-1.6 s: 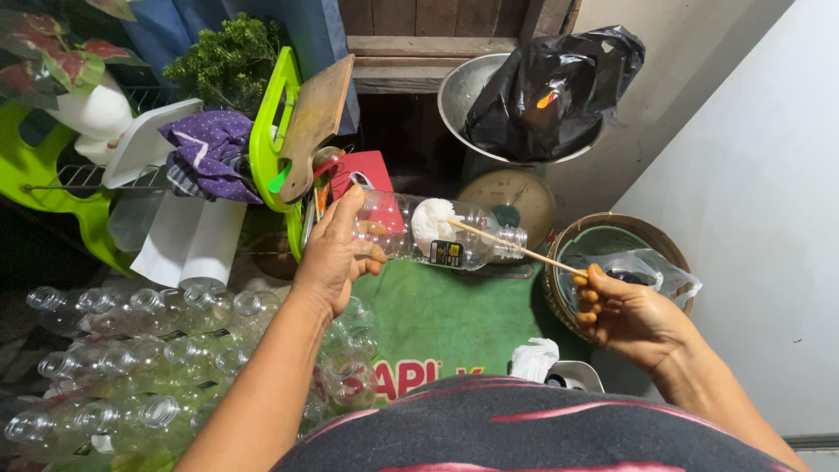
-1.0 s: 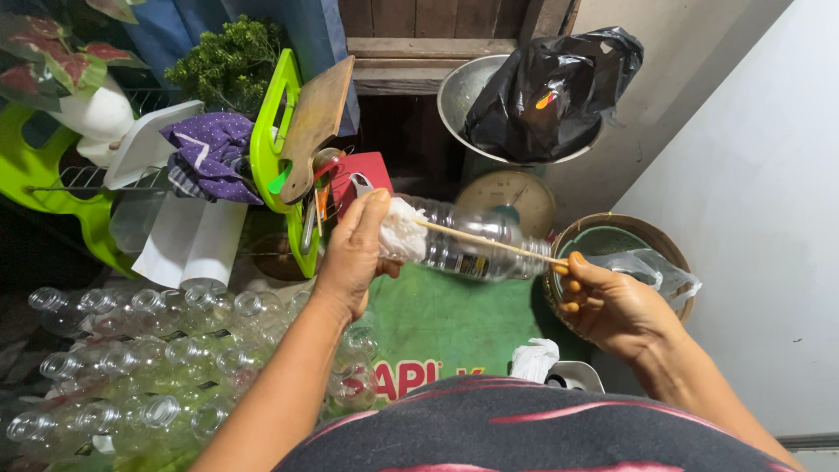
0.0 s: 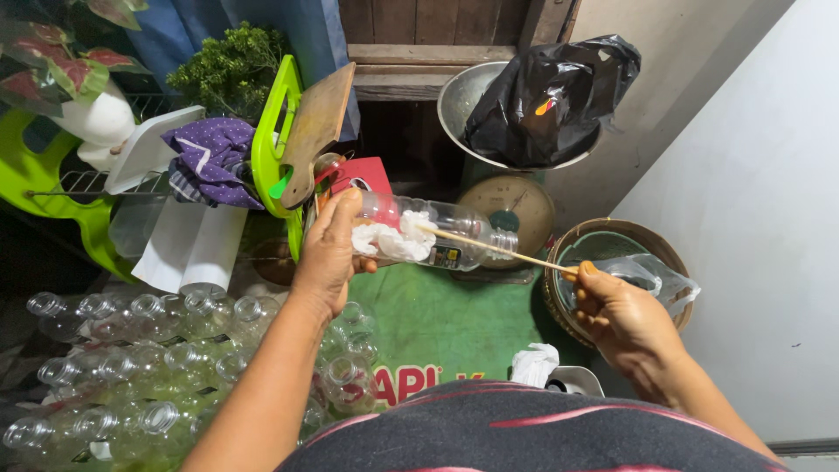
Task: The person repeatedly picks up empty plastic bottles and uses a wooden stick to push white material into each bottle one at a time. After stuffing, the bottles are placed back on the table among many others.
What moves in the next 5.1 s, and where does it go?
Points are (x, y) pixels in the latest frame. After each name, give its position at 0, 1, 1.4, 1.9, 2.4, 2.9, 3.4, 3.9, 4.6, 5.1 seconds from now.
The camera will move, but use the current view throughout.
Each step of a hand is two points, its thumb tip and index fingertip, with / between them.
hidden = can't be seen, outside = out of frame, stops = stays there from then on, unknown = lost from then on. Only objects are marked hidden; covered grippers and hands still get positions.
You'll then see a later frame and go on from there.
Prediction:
clear plastic bottle with black label: (433, 232) (445, 250) (449, 249) (454, 251) stops
thin wooden stick: (498, 249) (479, 273) (483, 264) (502, 264) (491, 261) (480, 267) (482, 243) (483, 268) (489, 266) (483, 252)
white tissue wad: (397, 239) (398, 245) (401, 235) (406, 248) (400, 246) (397, 254) (400, 238) (393, 259) (397, 258) (398, 245)
left hand: (351, 195)/(370, 193) (371, 203)/(385, 195) (376, 208)/(387, 198) (372, 209)/(398, 225) (374, 213)/(399, 224) (377, 211)/(397, 228) (375, 212)/(404, 231) (375, 212)/(397, 228) (375, 214)/(396, 228) (376, 214)/(404, 232)
right hand: (588, 267)/(575, 279) (554, 286)/(542, 302) (559, 286)/(544, 302) (571, 272)/(565, 270) (551, 276)/(552, 270) (554, 275)/(536, 285) (559, 266)/(546, 266) (550, 270)/(535, 275) (550, 278)/(542, 280) (551, 270)/(536, 284)

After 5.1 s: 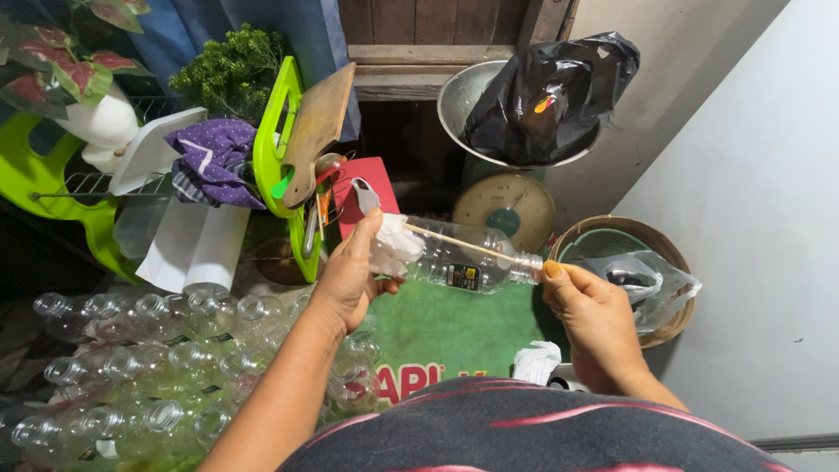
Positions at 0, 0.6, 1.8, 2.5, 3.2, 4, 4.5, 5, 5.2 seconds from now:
clear plastic bottle with black label: (452, 254) (451, 256) (451, 254) (452, 258) (456, 226) (460, 199) (458, 206) stops
thin wooden stick: (482, 249) (475, 263) (487, 245) (483, 248) (489, 218) (493, 197) (482, 220) stops
white tissue wad: (397, 244) (394, 254) (399, 241) (401, 239) (403, 212) (405, 189) (400, 207) stops
left hand: (375, 213)/(403, 231) (376, 213)/(399, 236) (375, 214)/(397, 226) (379, 215)/(397, 231) (381, 183)/(399, 197) (381, 157)/(401, 170) (378, 162)/(397, 171) stops
right hand: (550, 266)/(536, 281) (555, 270)/(537, 279) (552, 263)/(539, 268) (549, 265)/(536, 279) (562, 241)/(549, 245) (568, 225)/(553, 225) (556, 233)/(543, 243) (558, 227)/(542, 218) (554, 231)/(541, 221)

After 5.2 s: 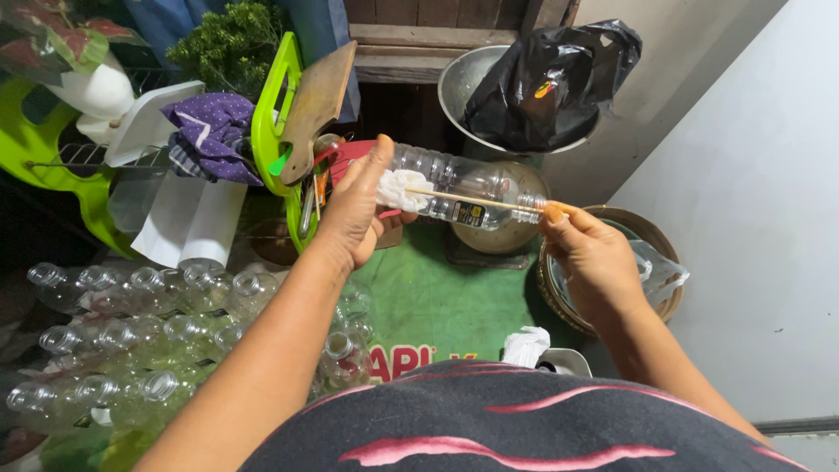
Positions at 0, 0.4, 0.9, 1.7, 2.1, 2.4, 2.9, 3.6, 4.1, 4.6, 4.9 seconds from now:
clear plastic bottle with black label: (458, 190) (457, 189) (458, 190) (455, 202) (445, 204) (445, 203) (445, 203) (443, 198) (440, 196) (432, 203) (432, 209)
thin wooden stick: (482, 202) (488, 196) (491, 188) (496, 206) (504, 218) (500, 211) (510, 224) (497, 200) (520, 212) (513, 230) (499, 243)
white tissue wad: (404, 190) (404, 187) (407, 181) (404, 194) (409, 209) (417, 185) (411, 212) (411, 204) (406, 204) (402, 208) (404, 212)
left hand: (380, 142)/(400, 151) (385, 150)/(392, 149) (388, 156)/(395, 155) (390, 162)/(397, 164) (382, 165)/(386, 165) (385, 162)/(389, 162) (385, 167)/(387, 165) (378, 161)/(386, 161) (372, 158)/(385, 162) (369, 160)/(375, 161) (375, 162)/(376, 164)
right hand: (552, 216)/(540, 206) (553, 209)/(543, 205) (561, 206)/(544, 198) (557, 217)/(544, 213) (576, 215)/(561, 219) (572, 225)/(563, 231) (580, 214)/(565, 220) (591, 219)/(573, 221) (600, 208)/(586, 204) (563, 233)/(557, 229) (542, 256)/(538, 252)

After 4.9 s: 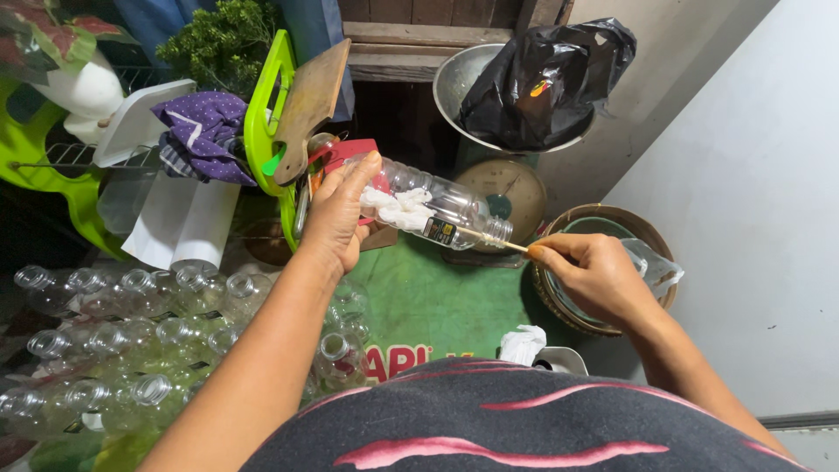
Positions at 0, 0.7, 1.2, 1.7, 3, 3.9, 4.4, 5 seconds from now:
clear plastic bottle with black label: (429, 206) (431, 199) (430, 203) (425, 205) (372, 189) (369, 188) (366, 190) (364, 193)
thin wooden stick: (496, 240) (504, 222) (511, 229) (500, 242) (473, 263) (481, 255) stops
white tissue wad: (400, 208) (409, 190) (417, 207) (417, 211) (402, 219) stops
left hand: (371, 158)/(373, 161) (365, 152)/(375, 158) (370, 157)/(377, 161) (364, 152)/(366, 157) (362, 153)/(355, 157) (354, 159)/(357, 166) (348, 152)/(352, 159) (347, 159)/(356, 166)
right hand: (538, 253)/(534, 249) (548, 246)/(533, 251) (541, 241)/(539, 233) (538, 253)/(523, 262) (507, 289)/(496, 299) (523, 278)/(511, 287) stops

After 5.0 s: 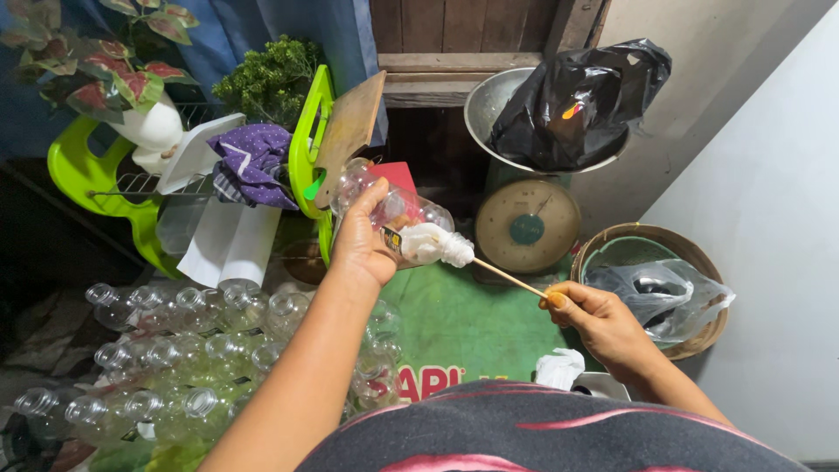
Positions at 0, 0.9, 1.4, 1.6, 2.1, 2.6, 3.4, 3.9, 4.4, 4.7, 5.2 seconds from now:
clear plastic bottle with black label: (397, 215) (387, 212) (381, 219) (382, 220) (394, 220) (373, 224) (411, 237) (425, 246) (380, 260) (298, 274) (20, 291)
thin wooden stick: (511, 278) (513, 278) (516, 281) (521, 283) (511, 198) (546, 183) (518, 197) (547, 171) (510, 172) (427, 189) (36, 173)
white tissue wad: (434, 245) (428, 242) (431, 243) (433, 243) (454, 252) (486, 251) (532, 337) (520, 321) (468, 329) (382, 353) (100, 267)
left hand: (382, 183)/(390, 189) (371, 176)/(384, 186) (362, 180)/(368, 184) (362, 183)/(370, 190) (389, 184)/(386, 193) (356, 184)/(369, 196) (386, 199)/(398, 207) (354, 241)/(363, 244) (307, 280)/(298, 270) (207, 294)/(202, 278) (70, 340)/(0, 238)
right hand: (556, 300)/(542, 309) (560, 301)/(545, 306) (563, 302)/(549, 309) (570, 309)/(557, 308) (507, 264)/(499, 264) (536, 260)/(524, 260) (485, 270)/(488, 250) (498, 245)/(501, 237) (456, 241)/(464, 240) (371, 260)/(387, 257) (30, 271)/(78, 248)

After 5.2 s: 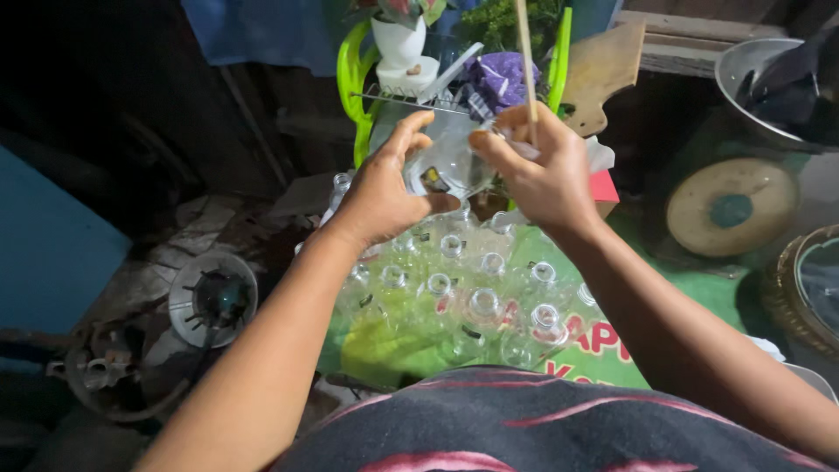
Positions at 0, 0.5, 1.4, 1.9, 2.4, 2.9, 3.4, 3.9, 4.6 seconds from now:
clear plastic bottle with black label: (450, 160) (435, 148) (335, 153) (339, 195) (345, 213) (349, 237) (346, 249) (342, 249) (326, 239)
thin wooden stick: (527, 66) (458, 46) (410, 53) (450, 87) (459, 160) (443, 219) (437, 223) (471, 147) (572, 81)
white tissue wad: (524, 151) (496, 198) (457, 200) (479, 225) hidden hidden hidden (534, 254) (550, 235)
clear plastic bottle with black label: (486, 283) (486, 283) (486, 283) (486, 283) (486, 283) (486, 283) (473, 276) (480, 243) (477, 209)
left hand: (455, 209)/(429, 119) (455, 188)/(428, 109) (363, 158)/(332, 95) (355, 202)/(333, 151) (358, 217)/(341, 176) (360, 241)/(345, 206) (356, 245)/(339, 224) (354, 247)/(334, 217) (373, 137)/(383, 141)
right hand: (482, 142)/(498, 135) (437, 130)/(451, 107) (408, 138)/(408, 137) (444, 165)/(445, 167) (478, 222)/(484, 222) (471, 271)/(478, 258) (467, 264)/(471, 255) (497, 207)/(494, 204) (540, 174)/(539, 166)

